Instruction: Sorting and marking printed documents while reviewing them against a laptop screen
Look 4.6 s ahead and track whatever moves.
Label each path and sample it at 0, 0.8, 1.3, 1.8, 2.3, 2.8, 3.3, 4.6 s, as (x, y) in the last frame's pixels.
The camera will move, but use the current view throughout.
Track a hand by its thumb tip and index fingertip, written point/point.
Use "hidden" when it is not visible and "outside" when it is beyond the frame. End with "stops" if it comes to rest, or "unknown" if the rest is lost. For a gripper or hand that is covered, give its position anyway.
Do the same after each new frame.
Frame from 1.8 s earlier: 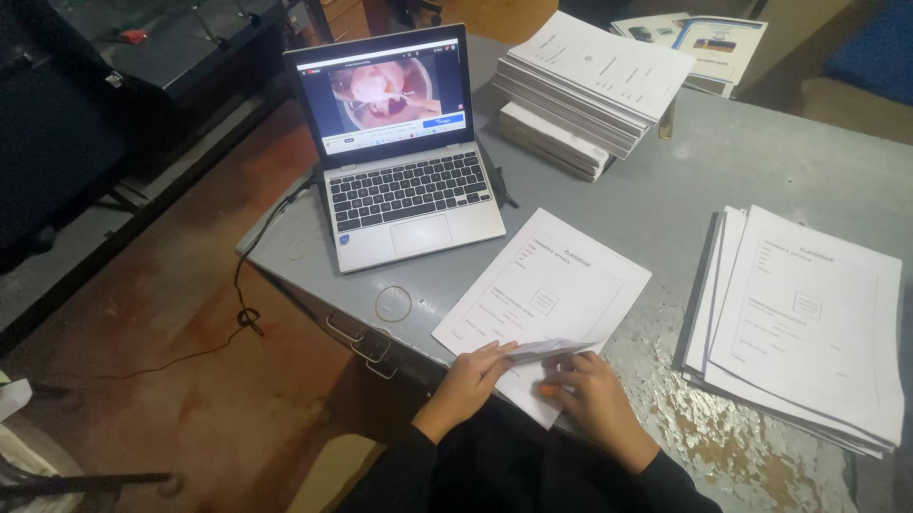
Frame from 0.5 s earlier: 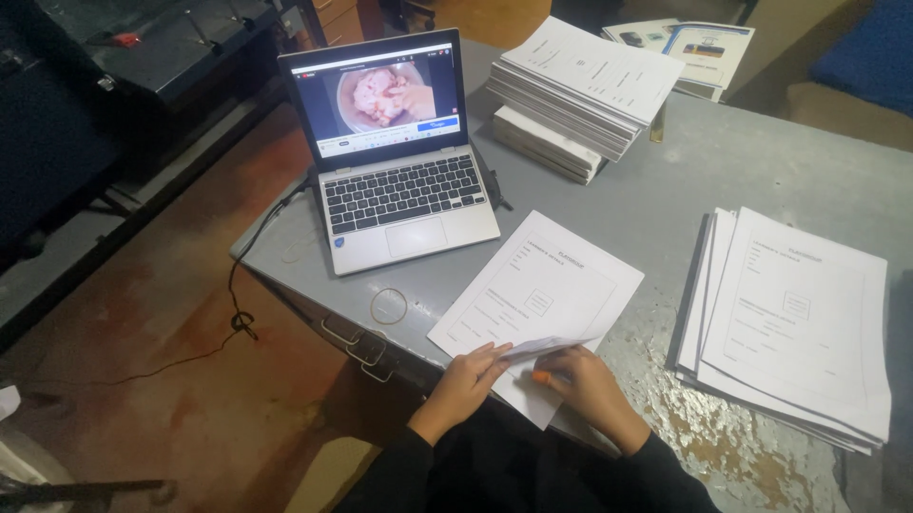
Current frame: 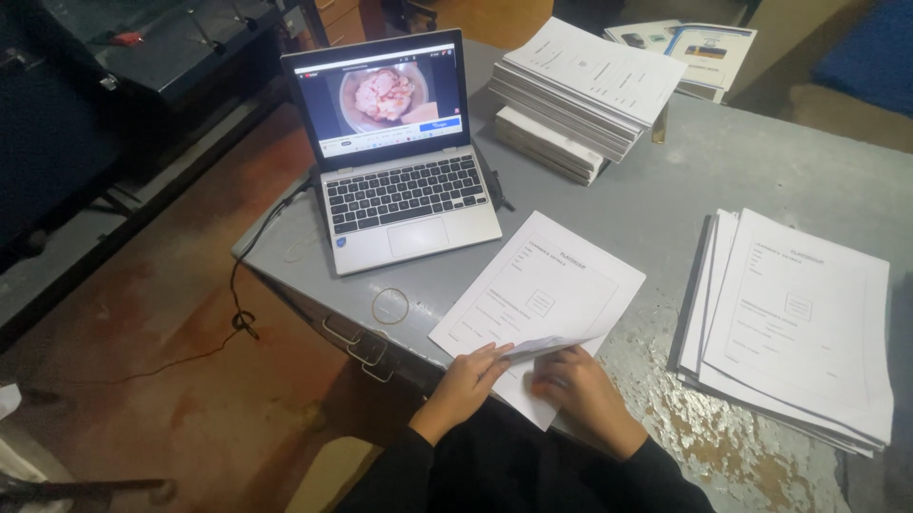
thin printed form booklet: (539, 305) (539, 304) (538, 301) (539, 302) (543, 290) (539, 296) (544, 297) (863, 299)
left hand: (507, 365)/(514, 346) (516, 406)/(524, 351) (508, 361)/(522, 345) (496, 390)/(527, 354) (505, 360)/(512, 343) (540, 390)/(540, 351) (533, 385)/(548, 361) (555, 345)/(561, 327)
right hand: (533, 389)/(535, 383) (552, 384)/(539, 358) (540, 424)/(540, 389) (556, 388)/(555, 378) (594, 365)/(575, 383) (537, 401)/(551, 344) (539, 383)/(590, 341) outside

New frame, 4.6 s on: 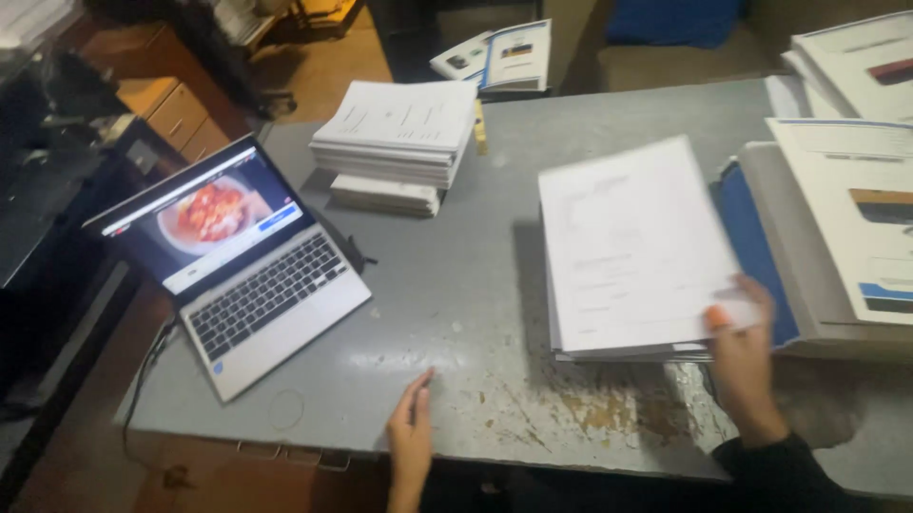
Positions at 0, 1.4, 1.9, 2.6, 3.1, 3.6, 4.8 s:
stack of printed form booklets: (621, 351) (584, 303) (507, 385) (506, 350) (534, 349) (524, 375) (536, 352)
left hand: (425, 392)/(430, 371) (543, 326)/(522, 312) (463, 414)/(463, 394) (454, 425)/(429, 401) (461, 381)/(422, 347) (453, 401)/(423, 334) (455, 375)/(433, 363)
right hand: (712, 314)/(734, 278) (630, 320)/(656, 294) (591, 351)/(596, 397) (547, 394)/(561, 336) (572, 359)/(599, 298) (558, 368)/(594, 279) (559, 365)/(581, 292)

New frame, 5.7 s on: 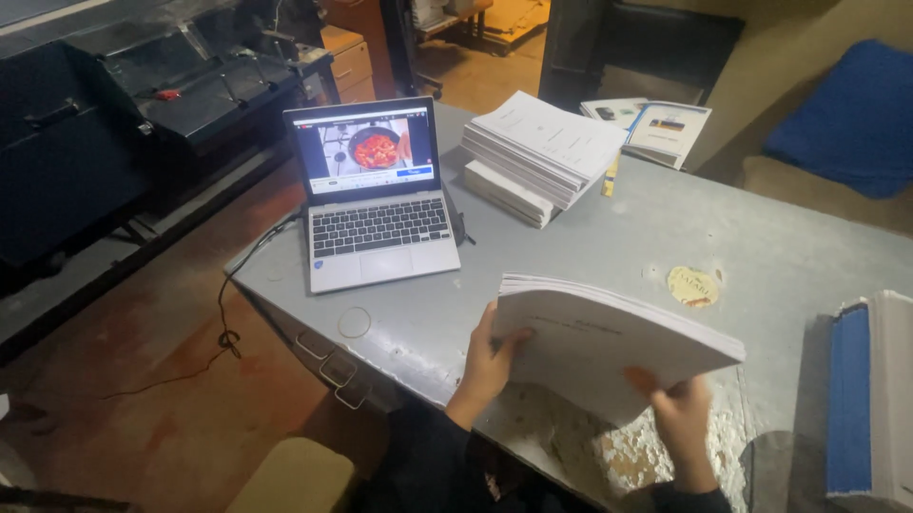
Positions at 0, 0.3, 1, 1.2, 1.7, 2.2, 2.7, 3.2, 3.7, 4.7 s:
stack of printed form booklets: (611, 345) (612, 340) (621, 332) (619, 332) (619, 330) (582, 317) (567, 346) (567, 343) (568, 342) (742, 327)
left hand: (526, 327)/(520, 301) (513, 325)/(515, 303) (516, 340)/(515, 317) (517, 350)/(519, 333) (507, 355)/(517, 335) (527, 358)/(508, 348) (520, 371)/(503, 374) (513, 351)/(507, 371) (514, 354)/(508, 373) (683, 345)/(671, 340)
right hand: (630, 375)/(651, 352) (635, 372)/(648, 364) (625, 369)/(651, 354) (618, 374)/(640, 356) (606, 390)/(630, 373) (597, 386)/(615, 367) (590, 391)/(605, 388) (594, 391)/(607, 389) (596, 386)/(609, 386) (806, 370)/(837, 362)

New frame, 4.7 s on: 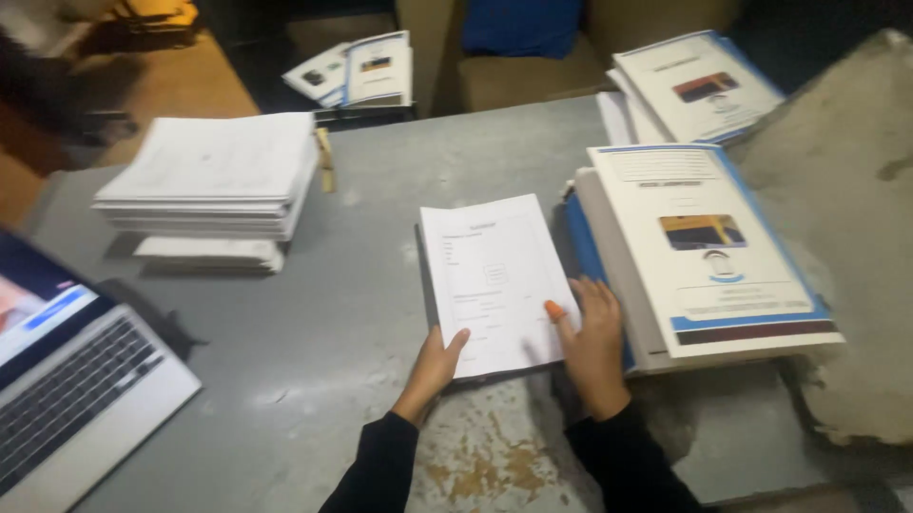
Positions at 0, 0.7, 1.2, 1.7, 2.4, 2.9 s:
stack of printed form booklets: (496, 286) (526, 281) (537, 270) (480, 267) (443, 237) (443, 233)
left hand: (465, 330)/(458, 322) (487, 324)/(478, 322) (483, 314)/(472, 331) (415, 314)/(411, 315) (393, 271)/(391, 273) (383, 254)/(371, 281)
right hand: (554, 308)/(571, 283) (463, 375)/(455, 359) (473, 375)/(458, 362) (480, 367)/(463, 356) (468, 387)/(456, 365) (483, 375)/(474, 349)

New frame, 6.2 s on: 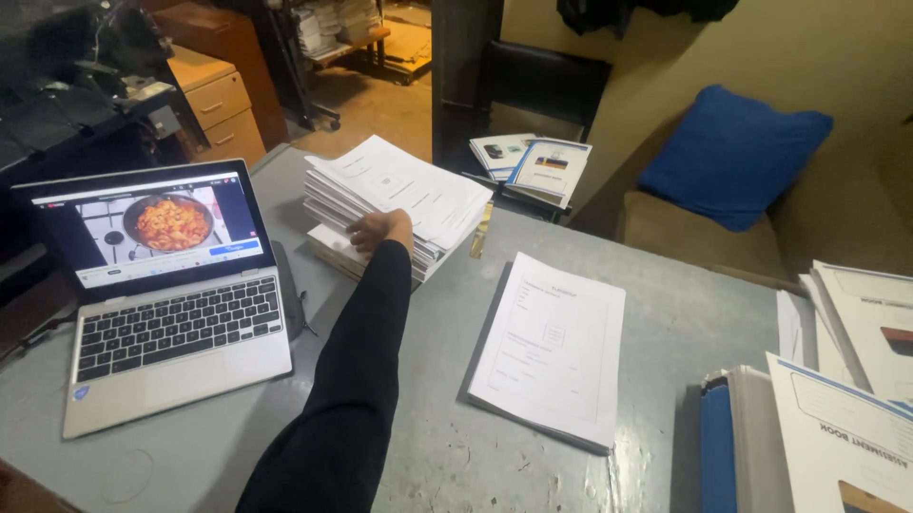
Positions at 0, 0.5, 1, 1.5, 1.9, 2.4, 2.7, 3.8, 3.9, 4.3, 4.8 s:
thick stack of learner details forms: (398, 194) (399, 193) (397, 217) outside outside outside outside outside outside outside outside
left hand: (388, 232)/(350, 232) (399, 215)/(359, 215) (373, 225)/(357, 220) outside outside outside outside outside outside outside outside

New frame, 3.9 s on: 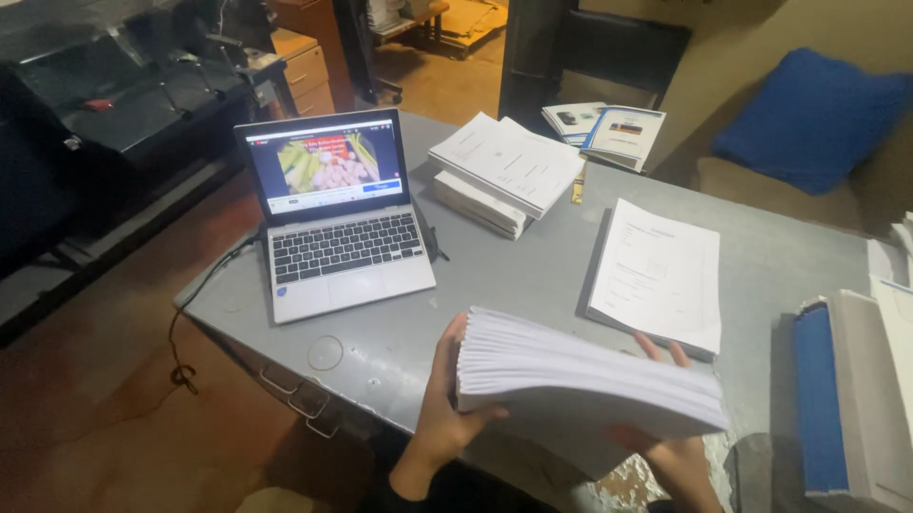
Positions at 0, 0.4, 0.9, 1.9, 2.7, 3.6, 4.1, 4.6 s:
thick stack of learner details forms: (585, 388) (585, 367) (585, 362) (515, 373) (509, 367) (500, 357) stops
left hand: (512, 410)/(461, 317) (520, 375)/(471, 321) (503, 413)/(472, 371) (470, 386)/(447, 390) (440, 393)/(436, 390) (429, 374)/(426, 375) (407, 396)/(401, 379) (420, 407)/(421, 388)
right hand: (605, 430)/(643, 345) (602, 414)/(622, 387) (580, 430)/(595, 402) (542, 400)/(555, 399) (537, 450)/(544, 452) (566, 455)/(563, 444) (588, 458)/(576, 450) (583, 443)/(562, 436)

